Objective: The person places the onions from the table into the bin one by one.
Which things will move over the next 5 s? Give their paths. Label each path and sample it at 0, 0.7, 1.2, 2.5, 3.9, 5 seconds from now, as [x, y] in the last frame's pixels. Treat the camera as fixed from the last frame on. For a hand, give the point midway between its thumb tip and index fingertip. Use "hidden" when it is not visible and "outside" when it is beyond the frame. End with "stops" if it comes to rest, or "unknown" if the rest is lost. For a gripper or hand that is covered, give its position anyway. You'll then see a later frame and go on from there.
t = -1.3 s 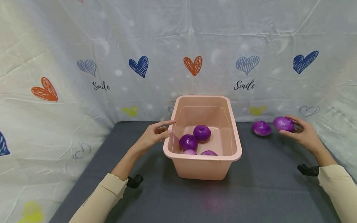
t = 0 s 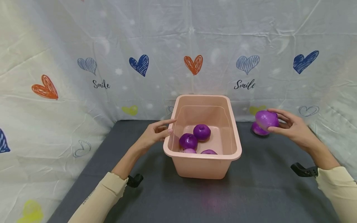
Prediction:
purple onion: [267, 120] [248, 111] [231, 111] [205, 141] stops
purple onion: [259, 129] [259, 129] [259, 129] [259, 129] [264, 129] [269, 124]
right hand: [254, 118] [236, 111] [222, 110] [255, 122] [249, 127] [257, 123]

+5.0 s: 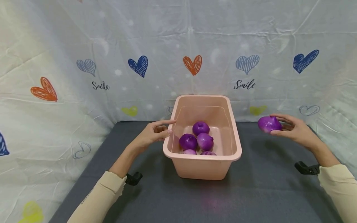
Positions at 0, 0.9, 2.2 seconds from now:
purple onion: [269, 125] [249, 112] [218, 145]
right hand: [257, 123] [238, 111] [214, 110]

